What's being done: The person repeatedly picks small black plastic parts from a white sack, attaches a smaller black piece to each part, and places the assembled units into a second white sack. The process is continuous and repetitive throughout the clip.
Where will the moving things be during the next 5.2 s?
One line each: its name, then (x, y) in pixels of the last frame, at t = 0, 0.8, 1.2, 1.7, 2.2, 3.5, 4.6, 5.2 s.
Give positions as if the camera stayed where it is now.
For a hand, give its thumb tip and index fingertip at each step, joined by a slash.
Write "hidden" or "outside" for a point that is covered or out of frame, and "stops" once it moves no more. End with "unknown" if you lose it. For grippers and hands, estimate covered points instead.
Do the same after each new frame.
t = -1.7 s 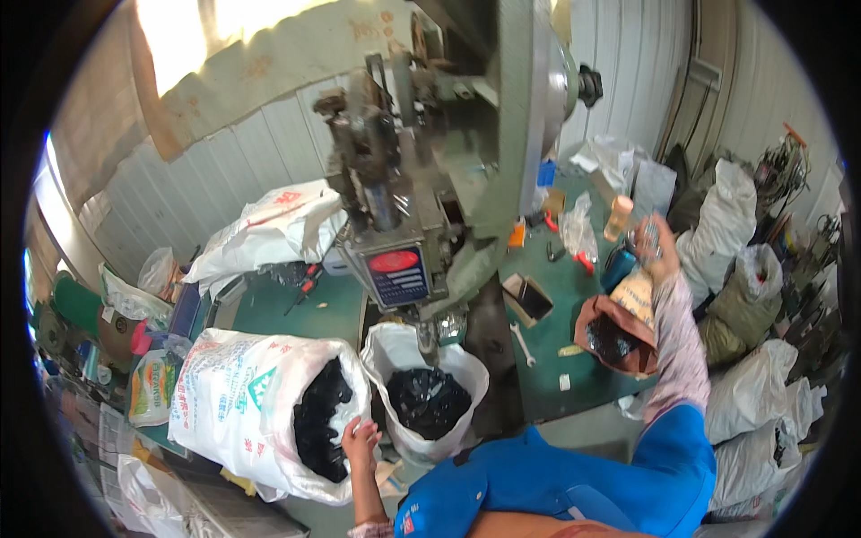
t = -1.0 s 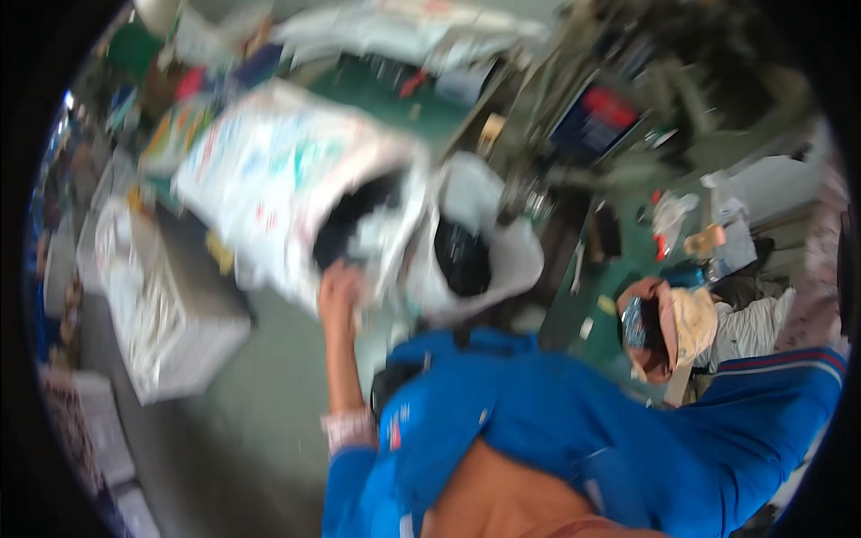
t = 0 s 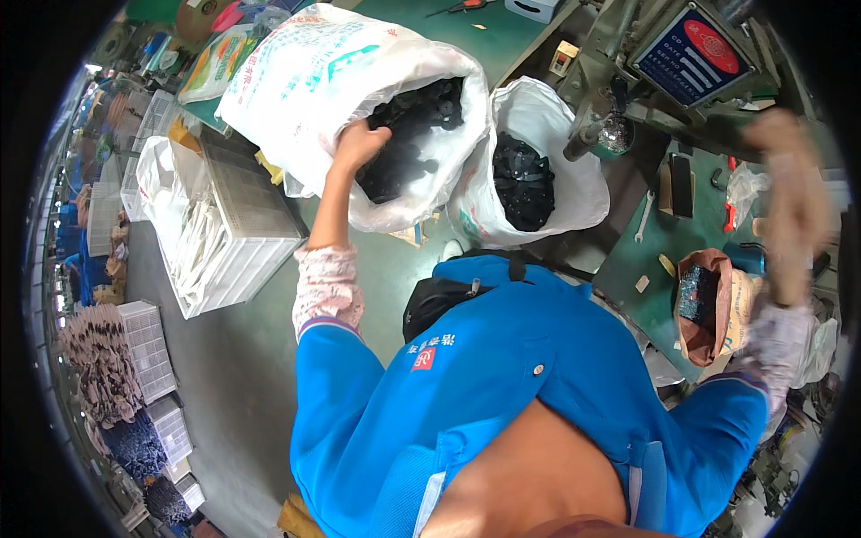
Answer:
large printed white sack: (352, 110) (359, 106) (360, 108) (363, 106) (362, 106) (382, 104) stops
first bunch of black plastic parts: hidden hidden hidden hidden hidden (467, 179) (442, 196) (507, 177)
left hand: (382, 131)/(369, 112) (401, 137)/(397, 101) (397, 123)/(409, 95) (410, 131)/(434, 111) (402, 88)/(410, 58) (460, 165)/(466, 155) (440, 195)/(452, 185) (506, 171)/(506, 161)
right hand: (721, 166)/(713, 148) (580, 224)/(570, 218) (574, 226)/(566, 221) (570, 234)/(564, 227) (559, 232)/(553, 226) (572, 197)/(568, 194) (551, 242)/(549, 242) (601, 203)/(590, 196)

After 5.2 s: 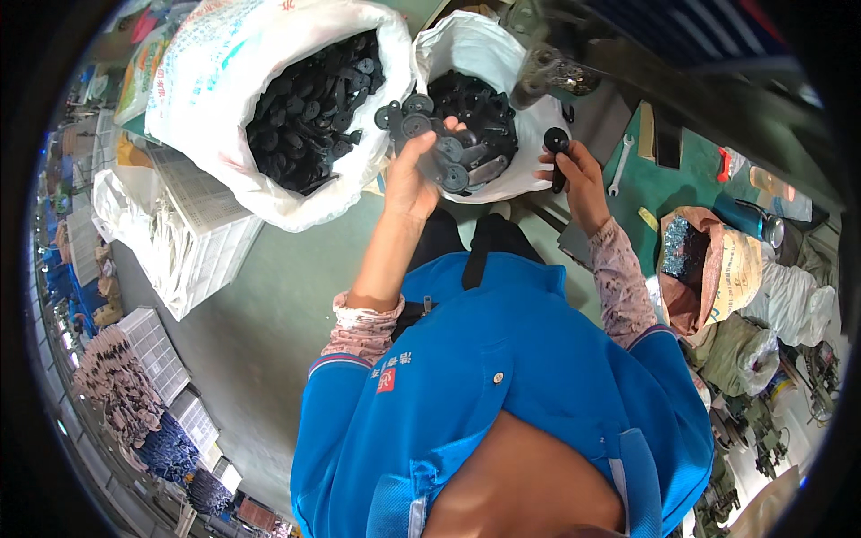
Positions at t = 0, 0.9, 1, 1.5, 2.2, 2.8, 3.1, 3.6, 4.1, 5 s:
first bunch of black plastic parts: (437, 141) (488, 153) (487, 152) (475, 142) (480, 130) (452, 115) (457, 113) (464, 128) (462, 131) (465, 118)
black plastic lever with round head: (556, 151) (534, 109) (535, 104) (548, 58) (541, 65) hidden hidden hidden hidden hidden
black plastic lever with round head: hidden hidden hidden hidden hidden hidden hidden (508, 114) (549, 124) (519, 127)
left hand: (432, 137)/(436, 121) (495, 158)/(520, 130) (491, 155)/(516, 129) (463, 109)/(480, 97) (474, 94)/(499, 100) (435, 91)/(456, 94) (471, 121)/(479, 111) (493, 154)/(499, 132) (477, 143)/(485, 128) (488, 154)/(492, 128)
right hand: (560, 154)/(547, 145) (547, 117)/(545, 95) (551, 112)/(550, 91) (561, 75)/(556, 75) (518, 159)/(519, 139) (544, 182)/(545, 165) (496, 142)/(503, 131) (509, 121)/(506, 110) (529, 126)/(531, 124) (529, 133)/(523, 120)

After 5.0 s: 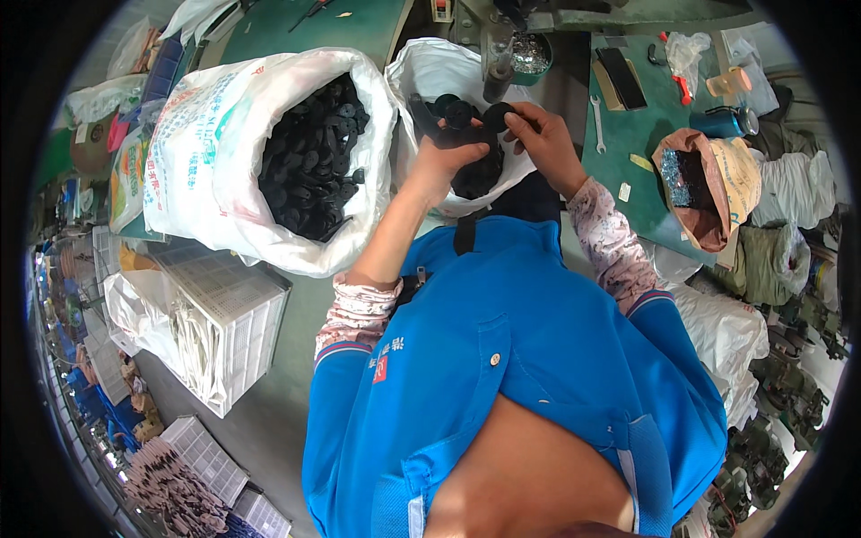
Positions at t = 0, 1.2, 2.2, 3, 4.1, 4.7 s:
first bunch of black plastic parts: (451, 124) (472, 159) (463, 146) (467, 136) (455, 136) (467, 146)
black plastic lever with round head: (499, 118) (499, 62) hidden hidden hidden hidden
left hand: (482, 148)/(476, 125) (480, 181)/(484, 156) (466, 142)/(474, 125) (491, 144)/(492, 139) (452, 112)/(461, 113) (466, 116)/(468, 110)
right hand: (510, 117)/(500, 110) (514, 129)/(510, 118) (532, 58)/(521, 48) (513, 110)/(508, 102) (511, 75)/(508, 69) (528, 123)/(518, 111)

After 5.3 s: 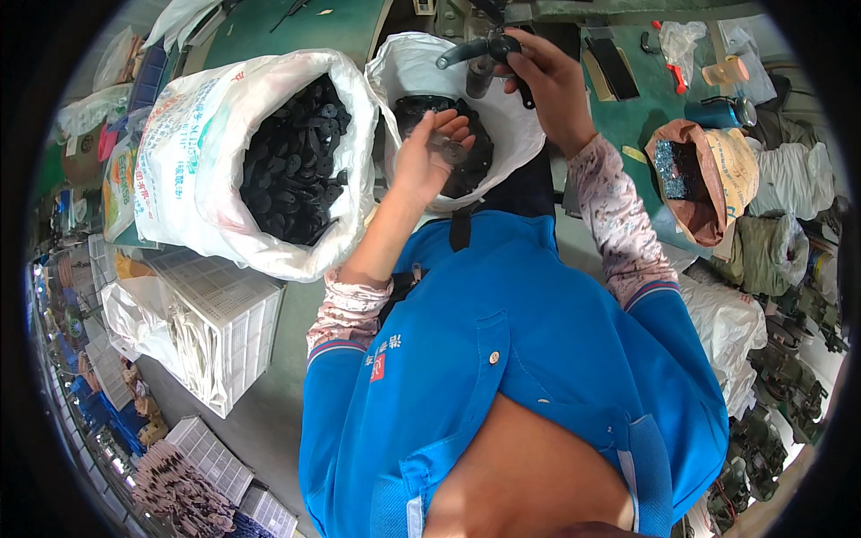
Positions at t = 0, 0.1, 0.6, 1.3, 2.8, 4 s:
first bunch of black plastic parts: (447, 148) (439, 145) (441, 135) (467, 150) hidden hidden
black plastic lever with round head: (506, 51) (499, 40) (485, 49) hidden hidden hidden
left hand: (429, 111)/(454, 112) (416, 108)/(447, 110) (410, 104)/(439, 113) (458, 125)/(470, 115) (300, 197)/(305, 157) (305, 178)/(327, 137)
right hand: (512, 58)/(500, 44) (502, 46)/(491, 38) (490, 135)/(486, 124) (498, 128)/(487, 113) (488, 88)/(489, 70) (474, 182)/(472, 168)

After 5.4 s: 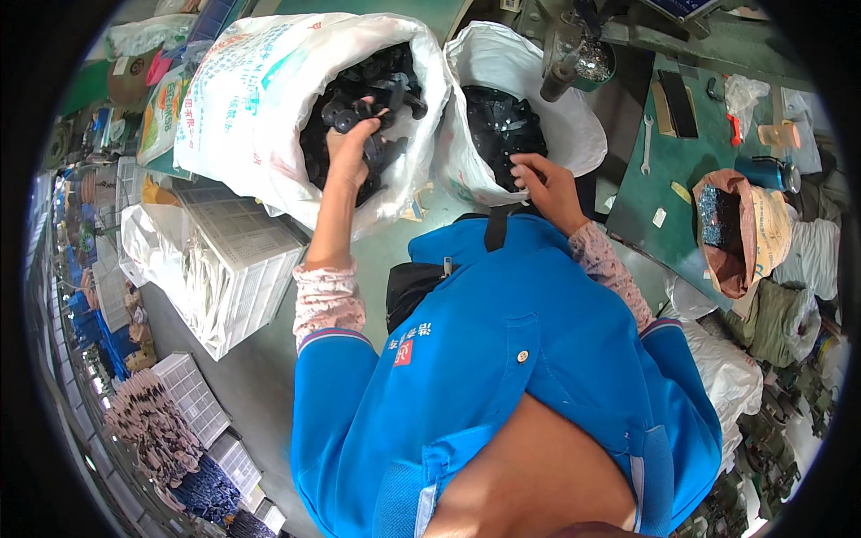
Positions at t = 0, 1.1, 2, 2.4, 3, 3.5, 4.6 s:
second bunch of black plastic parts: (352, 114) (499, 130) (510, 121) (513, 124) (510, 130) (511, 125) (521, 122)
left hand: (375, 121)/(373, 102) (515, 120)/(531, 119) (534, 140)/(535, 122) (536, 142)/(539, 118) (532, 136)/(536, 117) (533, 147)/(528, 121) (545, 141)/(539, 126)
right hand: (521, 171)/(515, 159) (579, 144)/(574, 121) (595, 72)/(586, 52) (576, 68)/(563, 63) (595, 120)/(572, 113) (564, 132)/(557, 111) (575, 110)/(570, 103)

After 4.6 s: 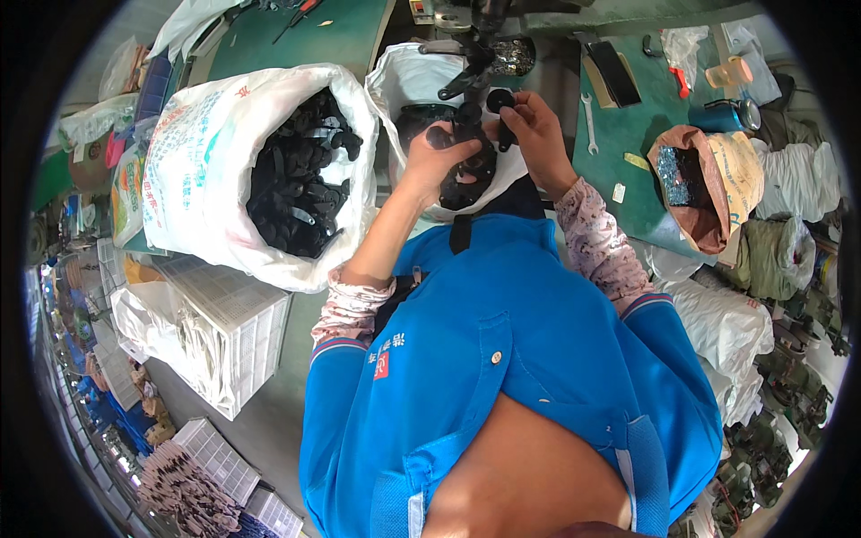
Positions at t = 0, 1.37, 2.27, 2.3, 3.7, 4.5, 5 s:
black plastic lever with round head: hidden hidden hidden hidden (516, 131) (518, 150) (522, 154)
left hand: (479, 151)/(471, 137) (450, 121)/(471, 121) (452, 138)/(449, 117) (450, 137)/(447, 115) (323, 138)/(310, 113) (309, 125)/(318, 90) (313, 127)/(324, 89)
right hand: (501, 112)/(495, 106) (490, 147)/(475, 128) (496, 122)/(486, 104) (493, 121)/(482, 104) (527, 150)/(524, 145) (528, 167)/(526, 160) (531, 173)/(531, 166)

